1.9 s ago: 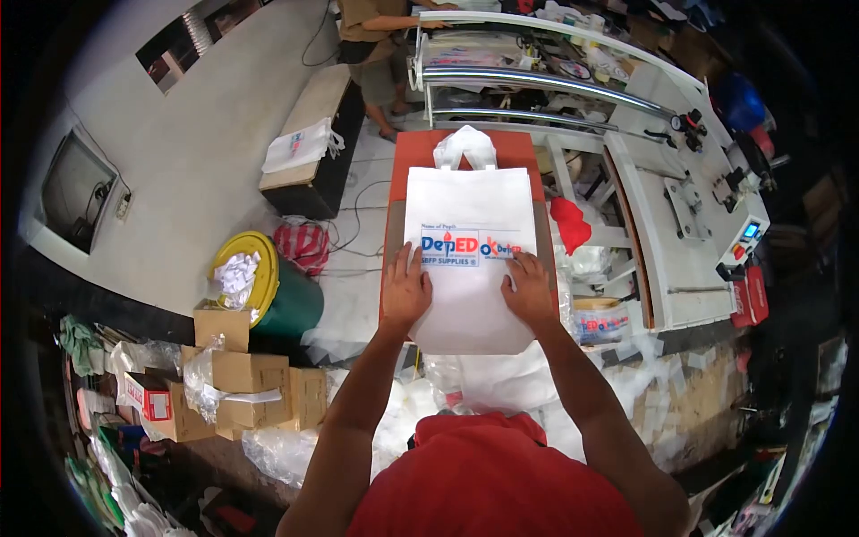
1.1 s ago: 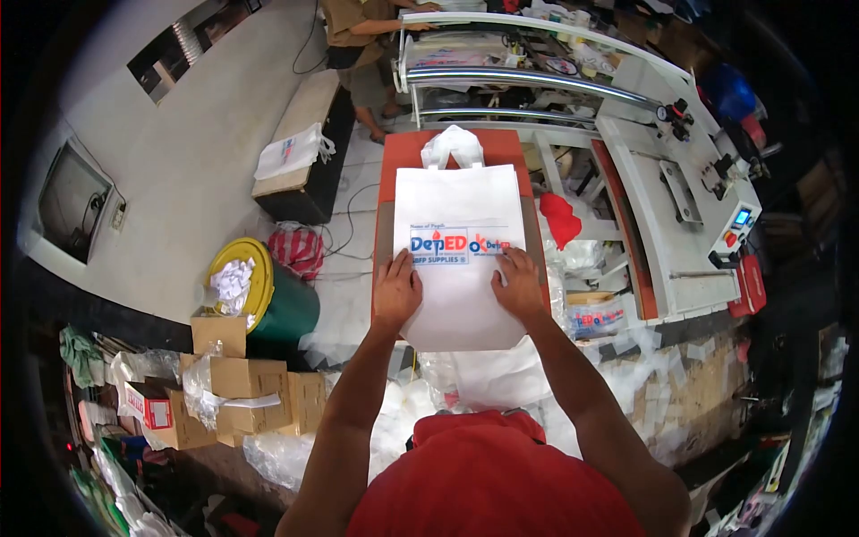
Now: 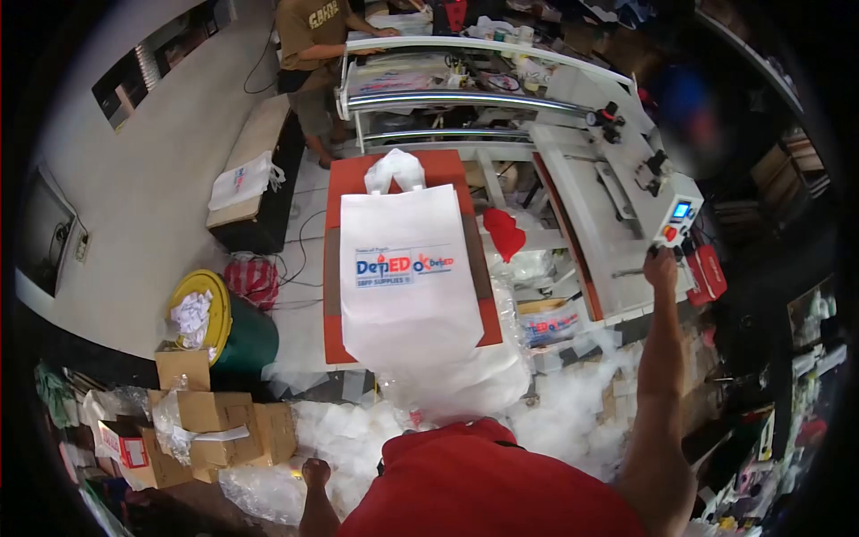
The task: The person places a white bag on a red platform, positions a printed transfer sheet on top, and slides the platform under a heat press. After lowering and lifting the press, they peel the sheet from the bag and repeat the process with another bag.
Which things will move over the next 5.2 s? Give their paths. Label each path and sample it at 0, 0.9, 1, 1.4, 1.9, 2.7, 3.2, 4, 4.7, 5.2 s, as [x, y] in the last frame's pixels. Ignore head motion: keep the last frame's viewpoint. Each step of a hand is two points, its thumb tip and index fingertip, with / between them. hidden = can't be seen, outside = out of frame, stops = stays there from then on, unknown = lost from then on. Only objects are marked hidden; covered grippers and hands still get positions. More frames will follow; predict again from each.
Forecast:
white sliding heat press head: [624, 208] [487, 221] [469, 222] [437, 232] [437, 232] [437, 232] [437, 232] [439, 230] [498, 207] [498, 207]
printed DepEd transfer sheet: hidden [621, 236] [621, 236] [621, 236] [621, 236] [642, 230] hidden hidden hidden hidden
white tote bag: hidden hidden hidden hidden hidden hidden hidden [480, 354] [622, 229] [635, 239]
left hand: [320, 455]/[319, 458] [420, 469]/[417, 470] [437, 484]/[435, 486] [466, 506]/[470, 506] [482, 500]/[486, 501] [494, 433]/[492, 439] [542, 360]/[534, 375] [455, 271]/[445, 279] [601, 269]/[580, 253] [613, 267]/[606, 250]
right hand: [651, 248]/[658, 248] [521, 284]/[514, 271] [513, 287]/[503, 272] [567, 330]/[569, 324] [628, 272]/[629, 267] [661, 243]/[664, 246] [609, 364]/[616, 363] [495, 336]/[506, 324] [654, 231]/[651, 212] [653, 236]/[658, 219]

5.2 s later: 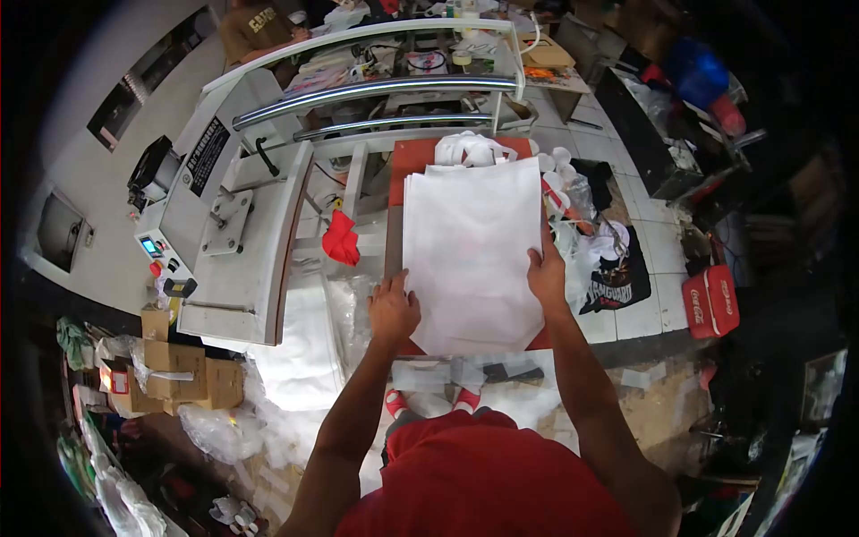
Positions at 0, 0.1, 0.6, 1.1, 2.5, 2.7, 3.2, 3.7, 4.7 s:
left hand: [410, 294]/[402, 269] [410, 298]/[403, 275] [413, 291]/[404, 275] [410, 300]/[407, 275] [476, 301]/[458, 260] [479, 301]/[457, 260] [422, 301]/[405, 272] [419, 303]/[402, 276] [472, 308]/[462, 272]
right hand: [531, 252]/[545, 225] [533, 249]/[546, 223] [527, 255]/[524, 241] [526, 258]/[524, 246] [498, 153]/[506, 144] [508, 238]/[515, 211] [518, 291]/[526, 264] [517, 289]/[526, 261] [481, 173]/[481, 168]

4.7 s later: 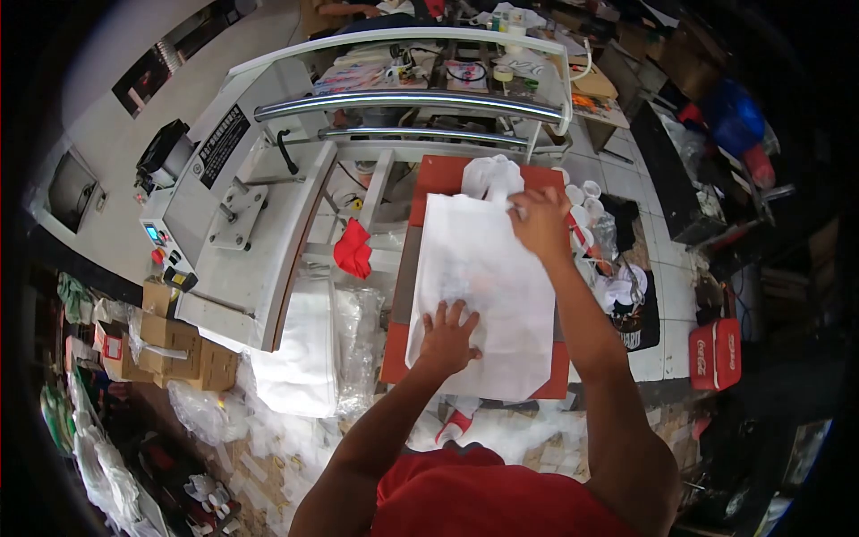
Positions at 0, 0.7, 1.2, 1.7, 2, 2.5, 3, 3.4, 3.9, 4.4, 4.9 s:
left hand: [479, 351]/[474, 311] [464, 341]/[461, 307] [349, 483]/[346, 483] [320, 483]/[318, 483] [327, 464]/[328, 462] [343, 451]/[342, 447] [367, 339]/[368, 331] [438, 316]/[439, 291] stops
right hand: [511, 210]/[512, 205] [464, 417]/[464, 410] [413, 355]/[421, 346] [434, 358]/[442, 350] [444, 362]/[452, 353] [445, 416]/[443, 411] [542, 299]/[543, 292] [528, 315]/[541, 293] [516, 324]/[524, 305] stops

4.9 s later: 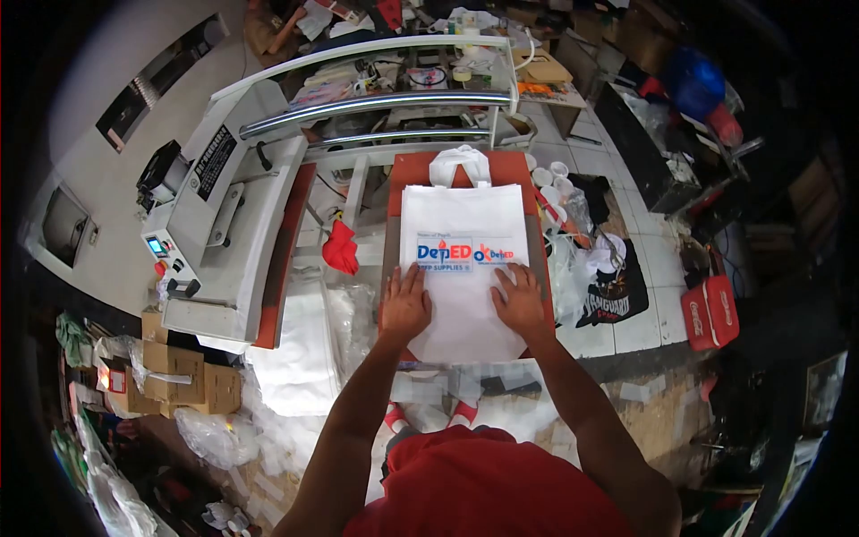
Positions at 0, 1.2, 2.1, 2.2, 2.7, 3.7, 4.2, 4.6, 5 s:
white sliding heat press head: [221, 222] [218, 241] [402, 232] [420, 232] [427, 219] [455, 221] [458, 220] [466, 228] [466, 228]
printed DepEd transfer sheet: hidden hidden [232, 271] [232, 271] [232, 271] [232, 271] [233, 271] [240, 410] hidden
printed DepEd transfer sheet: [466, 254] [449, 259] hidden hidden hidden hidden hidden hidden hidden
left hand: [425, 291]/[420, 267] [204, 299]/[197, 298] [372, 343]/[376, 328] [347, 378]/[350, 370] [265, 372]/[248, 360] [237, 325]/[236, 323] [223, 273]/[223, 275] [229, 425]/[227, 431] [259, 455]/[257, 461]
right hand: [495, 288]/[499, 268] [510, 320]/[529, 301] [456, 317]/[462, 289] [392, 320]/[403, 294] [398, 303]/[412, 292] [427, 302]/[450, 296] [432, 298]/[454, 302] [311, 352]/[326, 347] [324, 360]/[339, 355]

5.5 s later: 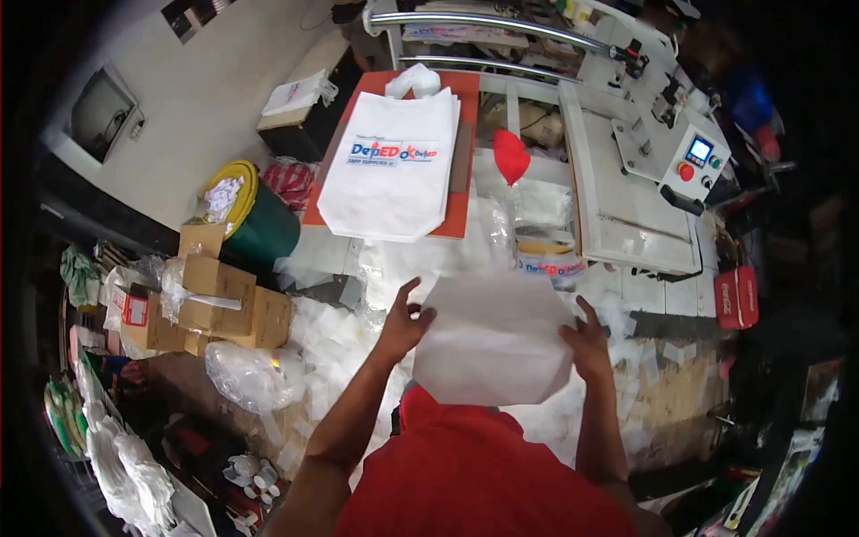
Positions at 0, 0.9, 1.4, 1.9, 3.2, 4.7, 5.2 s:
white tote bag: [491, 336] [389, 160] [388, 159] [392, 163] stops
printed DepEd transfer sheet: hidden hidden hidden hidden [548, 268] [405, 160] [387, 155]
left hand: [433, 309]/[421, 282] [337, 171]/[339, 151] [328, 183]/[320, 163] [332, 193]/[325, 179] [344, 348]/[339, 347] [273, 214]/[272, 216] [318, 167]/[317, 155]
right hand: [562, 328]/[576, 297] [441, 170]/[443, 159] [446, 184]/[462, 179] [438, 199]/[449, 190] [576, 260]/[584, 258] [450, 142]/[450, 142] [426, 151]/[438, 137]

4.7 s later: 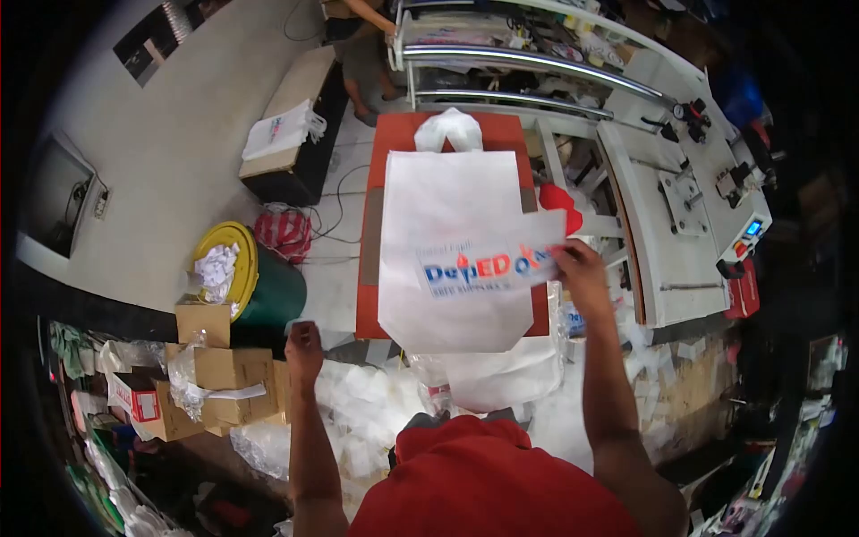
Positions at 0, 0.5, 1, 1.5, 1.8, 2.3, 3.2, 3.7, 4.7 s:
white sliding heat press head: [693, 215] [693, 215] [693, 215] [693, 215] [693, 215] [693, 215] [699, 211] [650, 210] [545, 258]
printed DepEd transfer sheet: [489, 259] [453, 243] [456, 243] [457, 240] [458, 240] [459, 238] [459, 238] [459, 238] hidden
left hand: [313, 324]/[310, 324] [375, 274]/[371, 257] [408, 284]/[405, 255] [408, 284]/[406, 254] [408, 284]/[407, 254] [390, 281]/[387, 250] [358, 430]/[357, 435] [410, 434]/[410, 436] [456, 478]/[452, 478]
right hand: [557, 250]/[553, 245] [513, 247]/[526, 229] [482, 277]/[488, 247] [484, 277]/[490, 246] [484, 277]/[490, 246] [507, 265]/[518, 236] [710, 271]/[721, 269] [647, 284]/[657, 272] [639, 351]/[640, 339]

